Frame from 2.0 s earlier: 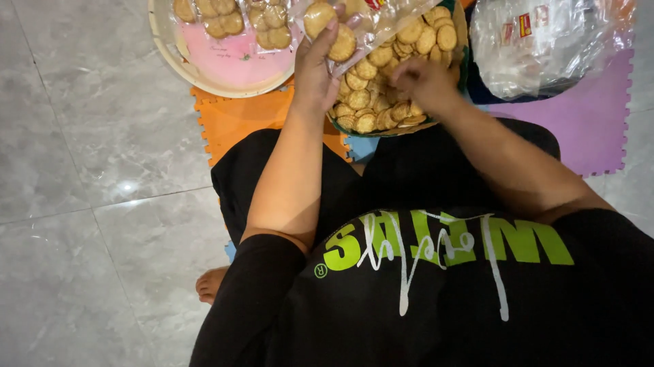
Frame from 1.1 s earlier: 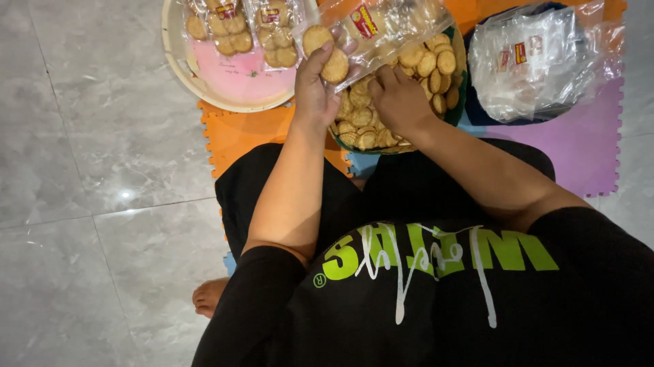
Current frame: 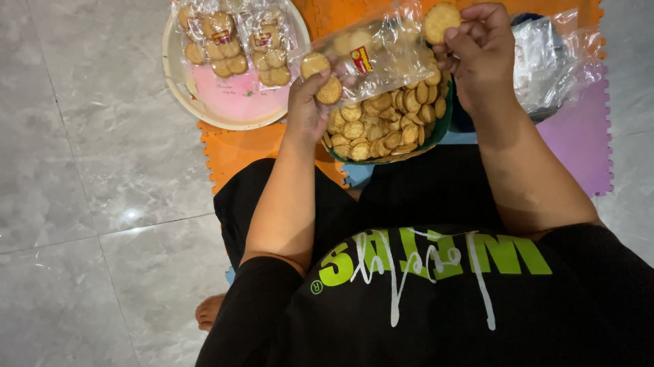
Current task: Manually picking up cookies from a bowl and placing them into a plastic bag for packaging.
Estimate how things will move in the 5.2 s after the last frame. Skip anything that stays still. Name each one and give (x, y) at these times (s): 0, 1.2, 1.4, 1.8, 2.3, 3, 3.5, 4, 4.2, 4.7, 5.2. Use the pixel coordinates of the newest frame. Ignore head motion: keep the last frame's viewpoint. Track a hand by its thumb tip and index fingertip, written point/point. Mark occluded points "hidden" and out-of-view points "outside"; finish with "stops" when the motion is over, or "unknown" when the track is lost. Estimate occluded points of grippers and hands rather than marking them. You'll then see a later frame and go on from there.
clear plastic cookie bag with red label: (366, 61) (372, 68) (373, 70) (378, 77) (381, 63) (388, 77) (387, 78) (384, 79) (385, 77) (381, 72) (379, 74)
round golden cookie: (441, 23) (417, 68) (420, 71) (421, 76) (432, 50) (381, 88) (375, 82) (370, 83) (370, 82) (366, 74) (361, 72)
left hand: (325, 75)/(329, 59) (330, 80)/(338, 70) (333, 82)/(341, 68) (339, 85)/(348, 67) (347, 85)/(351, 61) (356, 91)/(353, 77) (364, 99)/(361, 80) (350, 80)/(363, 80) (351, 81)/(356, 75) (343, 75)/(356, 72) (353, 81)/(356, 75)
right hand: (452, 34)/(467, 14) (440, 60)/(440, 50) (442, 63)/(442, 50) (431, 78)/(414, 62) (436, 64)/(455, 37) (418, 97)/(409, 86) (414, 100)/(403, 86) (415, 97)/(399, 83) (413, 92)/(398, 81) (397, 86)/(392, 76) (406, 94)/(390, 74)

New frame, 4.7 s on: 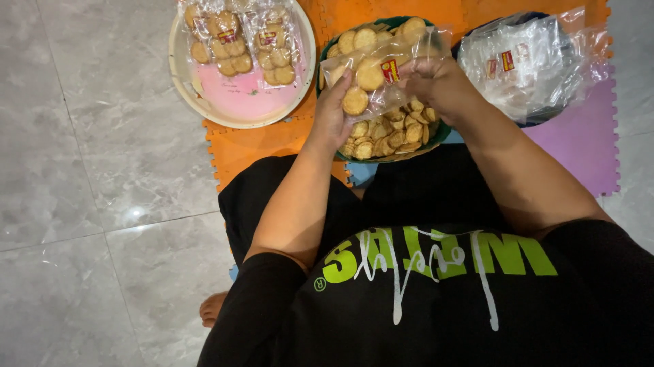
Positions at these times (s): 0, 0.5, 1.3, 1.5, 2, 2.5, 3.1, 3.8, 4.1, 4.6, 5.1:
clear plastic cookie bag with red label: (386, 71) (384, 73) (370, 57) (367, 59) (366, 61) (358, 51) (372, 65) (378, 69) (383, 76) stops
round golden cookie: (371, 73) (366, 71) (338, 55) (336, 58) (335, 61) (327, 56) (344, 66) (353, 69) (359, 74) stops
round golden cookie: hidden hidden hidden hidden hidden (431, 73) (446, 39) (418, 69) (408, 86) (397, 91) (392, 88)
left hand: (347, 74)/(361, 71) (358, 80)/(360, 74) (330, 69)/(335, 64) (330, 71)/(335, 67) (330, 73)/(335, 70) (319, 68)/(327, 64) (336, 77)/(338, 75) (345, 80)/(349, 74) (351, 81)/(350, 79) (354, 83)/(351, 73) (356, 83)/(356, 75)
right hand: (402, 86)/(397, 76) (410, 94)/(395, 74) (458, 49)/(446, 45) (404, 117)/(401, 108) (396, 136)/(396, 133) (442, 75)/(445, 67) (456, 48)/(470, 32) (429, 74)/(428, 48) (424, 88)/(413, 69) (415, 99)/(397, 76) (415, 97)/(398, 74)

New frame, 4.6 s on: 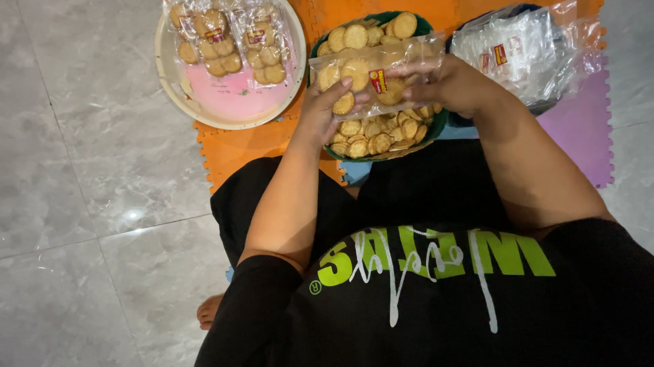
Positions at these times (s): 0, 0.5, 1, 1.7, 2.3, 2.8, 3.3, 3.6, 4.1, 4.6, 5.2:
clear plastic cookie bag with red label: (377, 77) (378, 77) (376, 75) (375, 75) (376, 75) (377, 77) (377, 79) (376, 79) (369, 64) (350, 57) (349, 51)
round golden cookie: (355, 74) (356, 73) (355, 73) (355, 72) (356, 71) (358, 73) (357, 73) (355, 72) (341, 60) (321, 54) (321, 53)
round golden cookie: (390, 90) (385, 87) (383, 83) (373, 89) (367, 91) (365, 97) (365, 96) (364, 96) (353, 84) (338, 76) (338, 74)
left hand: (346, 83)/(344, 73) (349, 83)/(349, 75) (348, 82)/(348, 76) (348, 82)/(348, 77) (347, 82)/(350, 77) (351, 87)/(349, 79) (355, 91)/(353, 81) (354, 91)/(354, 81) (339, 79)/(335, 65) (320, 72)/(325, 67) (320, 71)/(326, 64)
right hand: (408, 98)/(390, 75) (408, 96)/(390, 73) (406, 92)/(395, 68) (402, 90)/(389, 73) (405, 91)/(390, 81) (419, 100)/(393, 91) (414, 104)/(393, 78) (406, 106)/(392, 88) (429, 67)/(415, 46) (387, 143)/(375, 134) (378, 145)/(385, 136)

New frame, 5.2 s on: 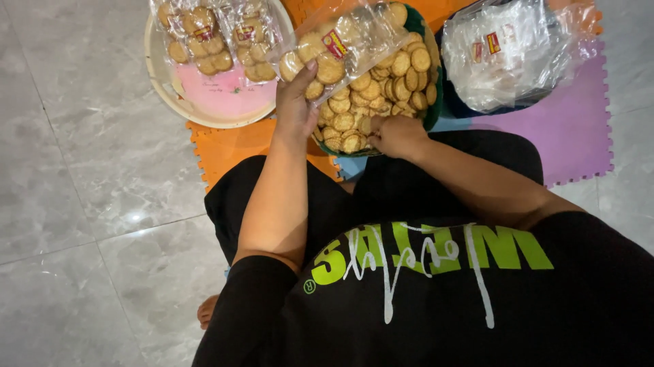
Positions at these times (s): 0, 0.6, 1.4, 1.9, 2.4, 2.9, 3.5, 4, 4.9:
clear plastic cookie bag with red label: (340, 45) (339, 44) (336, 42) (336, 41) (338, 43) (338, 41) (337, 42) (337, 42) (355, 54)
round golden cookie: (311, 48) (310, 47) (307, 46) (307, 44) (309, 46) (309, 46) (309, 45) (308, 47) (326, 53)
round golden cookie: (329, 69) (329, 68) (326, 67) (326, 66) (328, 68) (328, 68) (328, 67) (327, 68) (341, 78)
round golden cookie: hidden hidden hidden hidden hidden hidden hidden (412, 48) (425, 8)
left hand: (310, 66)/(317, 59) (310, 67)/(314, 59) (307, 67)/(312, 58) (306, 66)/(314, 59) (309, 67)/(312, 59) (308, 66)/(313, 58) (308, 65)/(313, 58) (307, 66)/(312, 61) (324, 75)/(323, 63)
right hand: (375, 140)/(381, 130) (378, 136)/(378, 131) (383, 110)/(383, 95) (392, 111)/(391, 104) (392, 118)/(390, 104) (430, 56)/(435, 52) (397, 80)/(397, 51) (413, 53)/(410, 45) (430, 22)/outside

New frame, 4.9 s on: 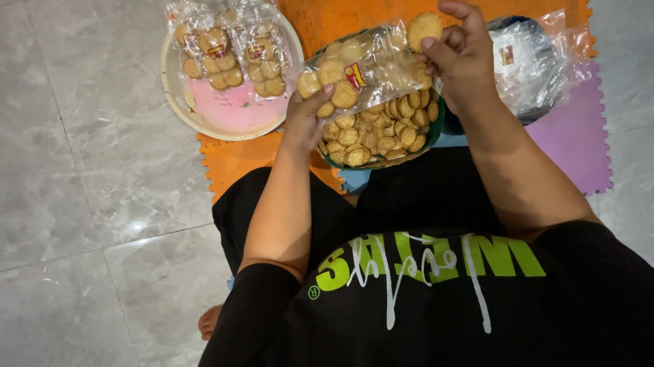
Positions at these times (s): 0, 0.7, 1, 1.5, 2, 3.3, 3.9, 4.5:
clear plastic cookie bag with red label: (358, 72) (360, 74) (362, 80) (361, 80) (368, 83) (368, 75) (352, 66) (351, 66)
round golden cookie: (330, 71) (332, 72) (338, 77) (337, 78) (346, 79) (343, 74) (324, 70) (323, 67)
round golden cookie: (344, 95) (346, 95) (348, 100) (347, 100) (355, 103) (358, 97) (343, 86) (341, 85)
round golden cookie: (424, 32) (410, 51) (396, 79) (393, 71) (378, 81) (370, 65) (346, 53) (345, 52)
left hand: (328, 91)/(327, 80) (329, 92)/(329, 80) (334, 96)/(331, 82) (334, 95)/(332, 80) (343, 98)/(337, 80) (346, 97)/(341, 85) (328, 89)/(332, 86) (326, 88)/(331, 84)
right hand: (428, 45)/(443, 7) (423, 53)/(426, 36) (417, 72)/(411, 66) (424, 85)/(409, 69) (403, 95)/(388, 73) (404, 68)/(397, 43) (392, 136)/(390, 131) (391, 142)/(393, 141)

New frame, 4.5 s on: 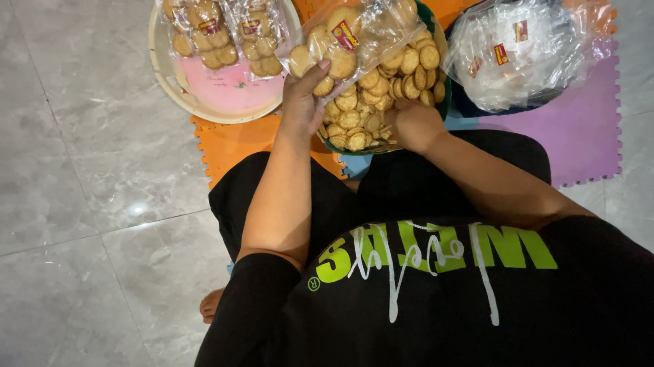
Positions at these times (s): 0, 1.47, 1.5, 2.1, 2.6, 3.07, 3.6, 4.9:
clear plastic cookie bag with red label: (350, 41) (361, 44) (362, 45) (369, 54) (373, 63) (378, 65) (391, 74) (374, 91)
round golden cookie: (320, 42) (330, 45) (330, 46) (339, 53) (346, 57) (353, 61) (365, 81) hidden
round golden cookie: (340, 62) (348, 70) (348, 71) (354, 78) (358, 84) (365, 87) (383, 97) (371, 117)
round golden cookie: (344, 24) (358, 33) (358, 34) (368, 44) (374, 54) (381, 57) (389, 67) (366, 91)
round golden cookie: hidden (452, 4) (452, 5) (422, 36) (410, 68) (414, 71) (427, 57) (386, 88)
left hand: (324, 66)/(329, 62) (331, 71)/(331, 60) (331, 71)/(330, 59) (340, 78)/(333, 56) (345, 81)/(340, 59) (351, 85)/(353, 70) (330, 82)/(359, 71) (368, 114)/(373, 76)
right hand: (393, 124)/(395, 123) (463, 11)/outside (460, 13)/outside (438, 29)/(429, 17) (426, 50)/(415, 61) (417, 73)/(405, 66) (428, 75)/(442, 66) (396, 73)/(385, 72)

